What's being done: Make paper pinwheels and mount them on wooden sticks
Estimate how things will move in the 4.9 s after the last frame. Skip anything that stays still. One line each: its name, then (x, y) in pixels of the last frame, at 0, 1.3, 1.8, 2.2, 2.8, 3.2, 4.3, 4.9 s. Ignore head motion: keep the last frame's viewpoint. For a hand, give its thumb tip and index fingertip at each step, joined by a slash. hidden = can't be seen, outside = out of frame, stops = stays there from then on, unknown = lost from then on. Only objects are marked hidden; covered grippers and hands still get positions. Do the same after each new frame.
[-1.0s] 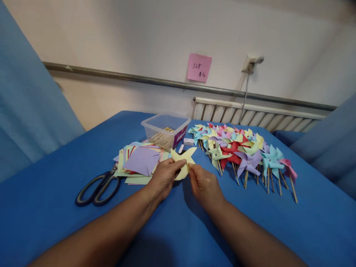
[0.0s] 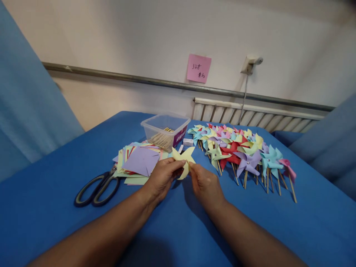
yellow paper pinwheel on a wooden stick: (184, 160) (188, 163) (186, 164) (186, 163) (186, 163) (190, 169) (194, 167) (186, 163)
left hand: (187, 160)/(183, 167) (191, 162)/(190, 163) (188, 162)/(186, 163) (190, 163)/(190, 162) (190, 163)/(189, 163) (195, 169)/(193, 167) (192, 165)/(193, 168) (189, 162)/(184, 165)
right hand: (193, 172)/(188, 164) (188, 170)/(186, 170) (186, 174)/(192, 166) (191, 169)/(192, 166) (194, 170)/(191, 163) (192, 168)/(194, 167) (198, 166)/(197, 162) (193, 170)/(196, 165)

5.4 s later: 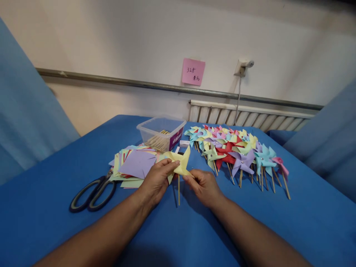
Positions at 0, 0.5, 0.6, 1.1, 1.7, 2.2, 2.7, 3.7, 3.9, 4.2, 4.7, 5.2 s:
yellow paper pinwheel on a wooden stick: (179, 164) (187, 170) (187, 169) (191, 179) (188, 179) (190, 181) (192, 181) (193, 180) (193, 180) (188, 171) (185, 165) (185, 165)
left hand: (182, 163)/(178, 166) (189, 169)/(186, 169) (190, 170)/(187, 169) (193, 176)/(191, 177) (192, 173)/(190, 177) (192, 173)/(191, 177) (195, 178)/(188, 179) (196, 178)/(189, 180) (195, 178)/(189, 179) (191, 170)/(181, 169) (185, 163)/(178, 158) (185, 163)/(181, 163)
right hand: (185, 177)/(185, 184) (192, 168)/(191, 170) (192, 168)/(192, 171) (192, 170)/(190, 163) (192, 172)/(189, 165) (192, 170)/(188, 172) (190, 170)/(192, 173) (193, 166)/(195, 173) (192, 167)/(195, 174) (194, 165)/(188, 171) (178, 183)/(179, 187) (180, 180)/(179, 184)

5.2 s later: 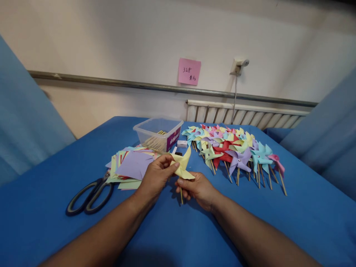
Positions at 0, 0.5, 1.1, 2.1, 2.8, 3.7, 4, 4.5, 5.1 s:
yellow paper pinwheel on a wooden stick: (181, 165) (184, 163) (181, 161) (186, 154) (279, 152) (272, 160) stops
purple pre-cut paper square: (134, 165) (134, 165) (134, 165) (134, 165) (134, 165) (134, 165) (134, 165) (141, 161) (128, 147)
left hand: (182, 163)/(178, 163) (183, 163)/(178, 163) (178, 160)/(175, 158) (183, 160)/(177, 154) (190, 167)/(186, 163) (195, 186)/(195, 184) (169, 170)/(166, 170) (149, 166)/(140, 159) (133, 148)/(129, 154)
right hand: (177, 180)/(176, 184) (177, 178)/(177, 182) (179, 176)/(176, 180) (183, 173)/(187, 175) (276, 168)/(273, 170) (229, 174)/(229, 173) (178, 169)/(179, 169) (175, 182)/(175, 181) (172, 188)/(171, 187)

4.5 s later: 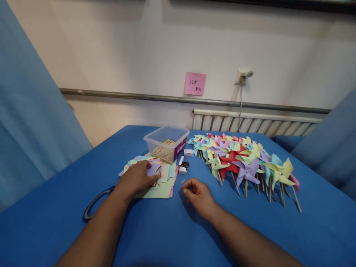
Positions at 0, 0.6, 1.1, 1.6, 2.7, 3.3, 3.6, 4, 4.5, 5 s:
purple pre-cut paper square: (151, 168) (141, 156) (178, 171) (192, 180) (190, 174) (192, 170) (187, 183) (188, 183) (189, 188) (181, 179)
left hand: (158, 174)/(150, 166) (145, 157)/(141, 162) (177, 167)/(177, 170) (185, 184)/(192, 187) (184, 174)/(182, 175) (187, 177)/(187, 181) (182, 173)/(183, 173) (186, 179)/(179, 183) (188, 179)/(192, 183) (182, 175)/(183, 170)
right hand: (183, 190)/(182, 190) (180, 196)/(179, 196) (196, 170)/(183, 187) (206, 164)/(191, 169) (199, 169)/(197, 174) (201, 167)/(201, 173) (194, 173)/(196, 179) (196, 171)/(200, 177) (194, 173)/(198, 176) (191, 185)/(190, 175)

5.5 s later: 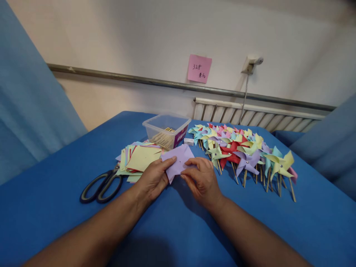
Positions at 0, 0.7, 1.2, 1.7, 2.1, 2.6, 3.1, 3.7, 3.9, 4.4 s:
purple pre-cut paper square: (178, 161) (180, 164) (181, 165) (185, 169) (185, 182) (192, 161) (195, 160) (184, 158) (185, 159) (186, 160)
left hand: (180, 158)/(182, 154) (185, 164)/(187, 160) (188, 168)/(188, 160) (185, 172)/(187, 169) (186, 184)/(188, 182) (189, 165)/(188, 165) (196, 162)/(190, 164) (184, 160)/(186, 151) (186, 160)/(187, 154) (191, 164)/(190, 164)
right hand: (184, 176)/(181, 175) (188, 171)/(190, 176) (189, 172)/(190, 176) (195, 164)/(198, 157) (185, 182)/(187, 172) (195, 161)/(199, 158) (199, 159)/(201, 155) (189, 174)/(185, 167) (189, 172)/(188, 170) (196, 164)/(196, 168)

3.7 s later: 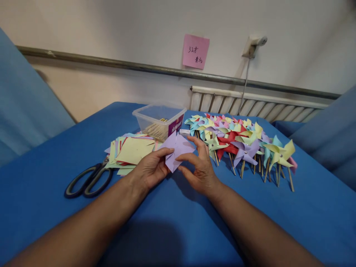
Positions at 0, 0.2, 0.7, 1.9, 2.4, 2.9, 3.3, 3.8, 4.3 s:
purple pre-cut paper square: (176, 151) (177, 151) (178, 153) (182, 157) (187, 162) (187, 156) (183, 156) (178, 152) (177, 154)
left hand: (176, 152)/(179, 143) (178, 153)/(180, 146) (184, 156)/(183, 157) (184, 160)/(181, 162) (185, 163)/(182, 163) (186, 158)/(187, 152) (183, 155)/(183, 149) (175, 154)/(178, 145) (179, 155)/(180, 149)
right hand: (182, 167)/(177, 160) (181, 164)/(180, 163) (189, 157)/(189, 161) (188, 156)/(191, 148) (185, 160)/(189, 152) (187, 153)/(192, 147) (189, 153)/(192, 147) (187, 164)/(181, 158) (184, 162)/(183, 163)

